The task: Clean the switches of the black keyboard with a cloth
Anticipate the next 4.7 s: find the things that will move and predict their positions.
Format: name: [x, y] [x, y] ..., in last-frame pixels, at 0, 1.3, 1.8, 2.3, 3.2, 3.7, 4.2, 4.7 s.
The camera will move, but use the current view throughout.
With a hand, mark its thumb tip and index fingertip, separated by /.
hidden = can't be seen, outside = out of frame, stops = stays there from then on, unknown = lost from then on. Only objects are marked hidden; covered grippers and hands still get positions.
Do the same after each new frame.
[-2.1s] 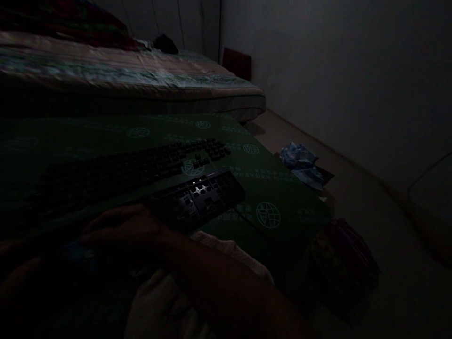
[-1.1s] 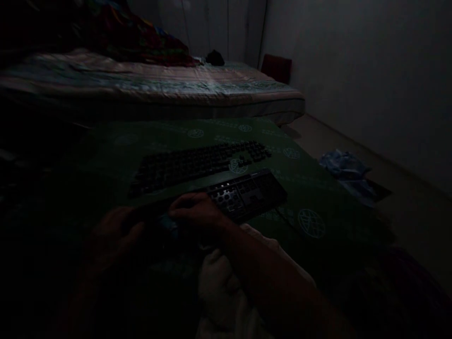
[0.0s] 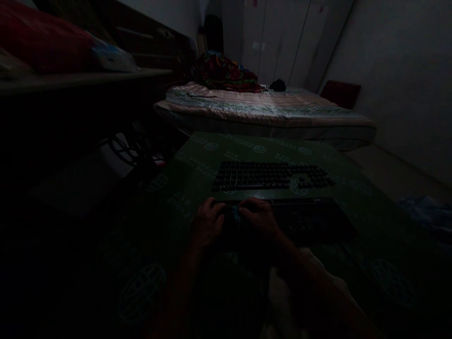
right hand: [240, 209]/[238, 211] [235, 206]/[232, 207] [236, 206]/[233, 212] [233, 206]/[230, 213] [233, 208]/[231, 213] [233, 209]/[231, 217] [234, 209]/[233, 214] [234, 208]/[231, 213]

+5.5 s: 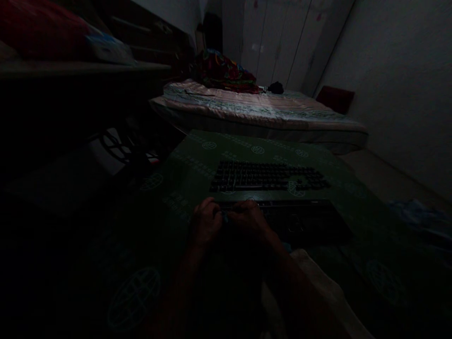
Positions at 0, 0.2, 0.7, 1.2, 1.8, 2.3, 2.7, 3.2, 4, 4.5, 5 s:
small blue cloth: [226, 218] [227, 219] [221, 213] [225, 218] [226, 216] [217, 214] [218, 218] [222, 225] [224, 218] [227, 216] [233, 215]
left hand: [217, 213]/[221, 213] [217, 213]/[221, 213] [215, 210]/[220, 208] [217, 211]/[221, 210] [217, 210]/[222, 209] [210, 205]/[215, 200] [210, 205]/[216, 201] [211, 205]/[217, 202] [214, 205]/[217, 203] stops
right hand: [230, 215]/[228, 221] [231, 218]/[229, 222] [225, 210]/[222, 215] [229, 215]/[228, 222] [231, 212]/[230, 218] [221, 210]/[218, 215] [224, 216]/[223, 224] [226, 222]/[226, 227] [227, 213]/[225, 218] [231, 213]/[228, 218] [236, 210]/[233, 214]

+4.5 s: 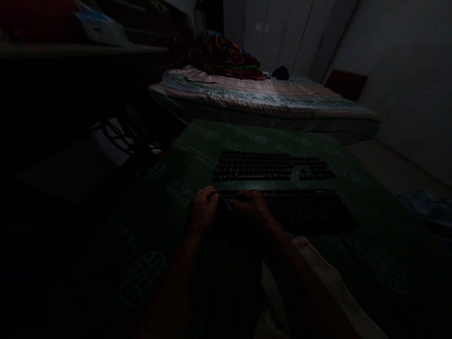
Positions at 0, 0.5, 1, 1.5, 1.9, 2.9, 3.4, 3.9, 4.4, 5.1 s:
small blue cloth: [228, 204] [234, 203] [235, 203] [237, 203] [237, 202] [225, 205] [226, 204] [226, 203] [225, 207] [228, 213]
right hand: [232, 201]/[229, 206] [237, 198]/[234, 203] [238, 199]/[235, 204] [239, 199]/[237, 202] [239, 196]/[239, 200] [230, 207]/[228, 211] [232, 205]/[229, 207] [232, 201]/[228, 205] [232, 204]/[230, 210] [234, 209]/[236, 214]

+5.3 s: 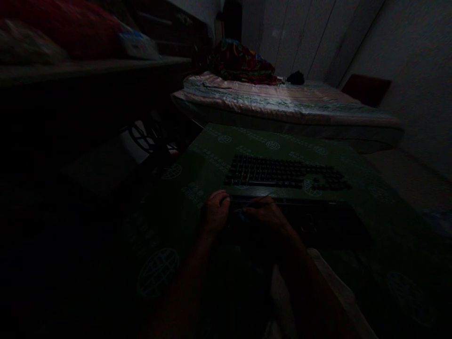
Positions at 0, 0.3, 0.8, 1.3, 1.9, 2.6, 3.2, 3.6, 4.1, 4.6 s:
small blue cloth: [241, 216] [243, 219] [233, 209] [234, 220] [235, 223] [235, 223] [234, 223] [234, 222] [235, 221] [232, 217]
right hand: [244, 212]/[245, 216] [247, 215]/[248, 220] [234, 211]/[233, 217] [239, 216]/[236, 220] [241, 221]/[240, 223] [242, 221]/[243, 223] [241, 221]/[241, 223] [241, 220]/[241, 223] [242, 222]/[242, 224] [238, 216]/[236, 219]

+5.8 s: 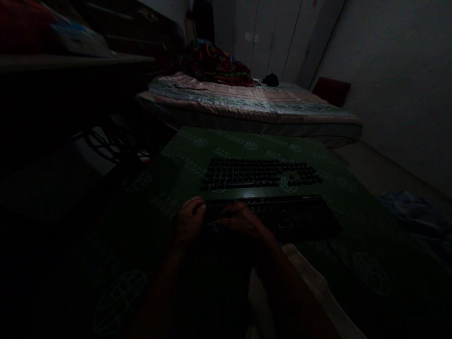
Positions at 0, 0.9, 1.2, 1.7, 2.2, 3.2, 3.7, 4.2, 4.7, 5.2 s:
small blue cloth: [213, 227] [211, 228] [210, 232] [214, 228] [213, 226] [205, 232] [246, 235] [261, 251] stops
left hand: [203, 205]/[206, 204] [203, 205]/[206, 204] [203, 205]/[206, 204] [204, 206]/[206, 203] [204, 205]/[206, 204] [199, 201]/[202, 198] [200, 202]/[203, 200] [218, 233]/[221, 222] [234, 242]/[237, 224] [236, 244]/[239, 224]
right hand: [218, 223]/[217, 226] [216, 226]/[214, 229] [213, 228]/[212, 231] [219, 223]/[217, 227] [218, 223]/[216, 227] [207, 230]/[210, 232] [251, 232]/[246, 233] [268, 240]/[263, 243] [270, 239]/[266, 240] [270, 241]/[267, 243]

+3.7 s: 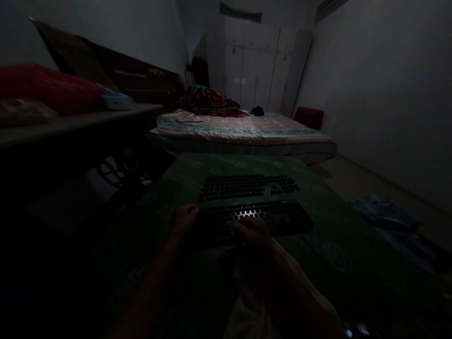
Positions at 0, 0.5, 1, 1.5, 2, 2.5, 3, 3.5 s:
small blue cloth: [232, 229] [245, 242] stops
left hand: [197, 210]/[199, 210] [212, 235]/[214, 226] [225, 243]/[228, 228] stops
right hand: [235, 225]/[232, 229] [249, 233]/[247, 237] [251, 231]/[250, 235] [251, 233]/[250, 236] [249, 234]/[248, 238] stops

